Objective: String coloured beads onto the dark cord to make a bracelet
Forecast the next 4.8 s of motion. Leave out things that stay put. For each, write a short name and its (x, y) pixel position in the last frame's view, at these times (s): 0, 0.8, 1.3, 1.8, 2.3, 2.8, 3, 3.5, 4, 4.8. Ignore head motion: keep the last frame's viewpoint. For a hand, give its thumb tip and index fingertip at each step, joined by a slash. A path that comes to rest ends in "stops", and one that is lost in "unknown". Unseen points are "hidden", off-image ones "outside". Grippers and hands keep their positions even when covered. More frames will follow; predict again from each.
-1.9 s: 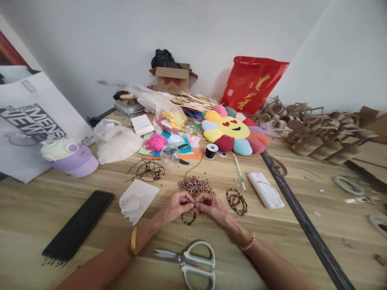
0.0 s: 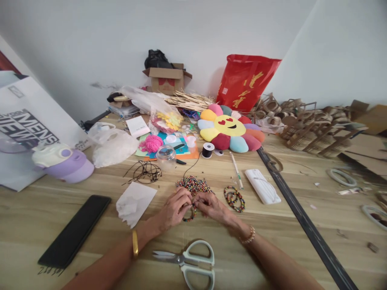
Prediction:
multicoloured bead bracelet on dark cord: (189, 213) (187, 215) (187, 218) (187, 221) (188, 217) (190, 214) (190, 214) (194, 208) (196, 208) (193, 215)
left hand: (190, 203)/(190, 210) (194, 201)/(190, 203) (195, 206)/(185, 202) (196, 212)/(188, 207) (196, 209)/(191, 209) (198, 203)/(193, 206) (195, 203)/(189, 206) (192, 199)/(190, 203) (193, 202)/(192, 207) (192, 203)/(188, 206)

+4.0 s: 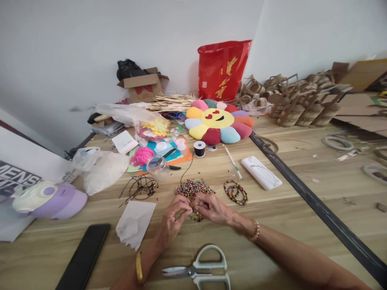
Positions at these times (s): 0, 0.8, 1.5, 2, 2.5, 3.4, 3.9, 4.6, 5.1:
multicoloured bead bracelet on dark cord: (196, 215) (194, 222) (196, 233) (194, 228) (193, 227) (191, 227) (191, 227) (191, 223) (193, 222)
right hand: (197, 209)/(198, 211) (195, 208)/(192, 213) (192, 213)/(190, 218) (192, 213)/(186, 214) (192, 212)/(191, 217) (196, 217)/(187, 217) (196, 217)/(188, 220) (191, 211)/(190, 212) (188, 212)/(193, 213)

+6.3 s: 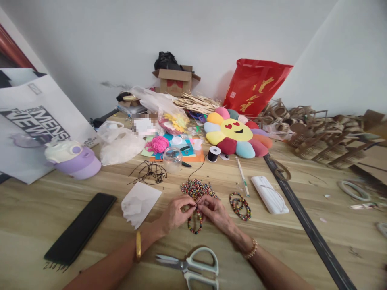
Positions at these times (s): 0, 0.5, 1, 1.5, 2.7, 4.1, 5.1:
multicoloured bead bracelet on dark cord: (195, 222) (195, 223) (195, 222) (196, 221) (195, 218) (191, 218) (191, 215)

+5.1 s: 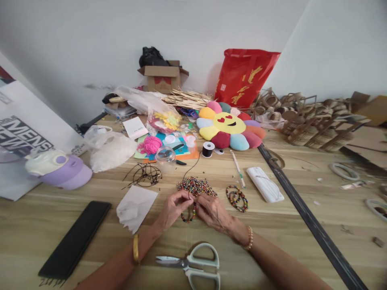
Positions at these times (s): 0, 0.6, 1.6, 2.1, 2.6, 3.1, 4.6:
left hand: (194, 200)/(191, 204) (197, 198)/(193, 206) (194, 194)/(193, 203) (198, 196)/(193, 205) (194, 199)/(196, 196) (194, 204)/(195, 205) (193, 206)/(194, 202)

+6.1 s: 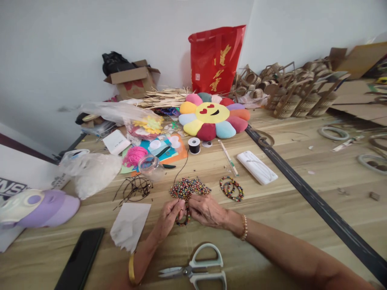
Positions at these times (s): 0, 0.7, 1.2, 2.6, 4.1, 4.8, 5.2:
multicoloured bead bracelet on dark cord: (182, 217) (181, 214) (181, 219) (181, 219) (177, 223) (178, 215) (177, 215)
left hand: (186, 199)/(180, 216) (184, 200)/(182, 211) (183, 199)/(186, 210) (186, 211)/(183, 212) (185, 218)/(184, 215) (180, 210)/(179, 209) (179, 209)/(178, 209)
right hand: (191, 208)/(192, 213) (191, 207)/(191, 210) (191, 215)/(188, 209) (187, 203)/(190, 209) (176, 211)/(187, 219) (180, 210)/(176, 209) (182, 210)/(174, 209)

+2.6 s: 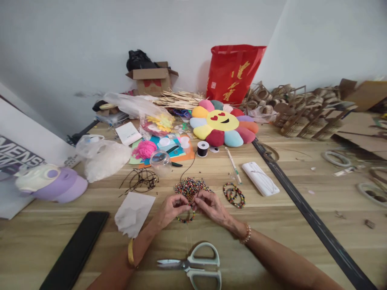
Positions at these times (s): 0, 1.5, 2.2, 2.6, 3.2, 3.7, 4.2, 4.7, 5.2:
multicoloured bead bracelet on dark cord: (186, 214) (183, 217) (184, 210) (183, 210) (184, 210) (184, 207) (187, 212) (185, 210) (177, 211)
left hand: (191, 208)/(188, 208) (191, 213)/(190, 211) (187, 205)/(185, 205) (187, 204)/(184, 204) (187, 204)/(185, 205) (186, 204)/(183, 206) (187, 206)/(185, 207) (186, 208)/(188, 205) (182, 205)/(185, 206)
right hand: (195, 199)/(195, 206) (185, 205)/(193, 215) (187, 205)/(183, 204) (188, 206)/(181, 203) (189, 204)/(187, 210) (188, 203)/(190, 208) (189, 202)/(190, 210) (187, 200)/(190, 203) (190, 205)/(191, 205)

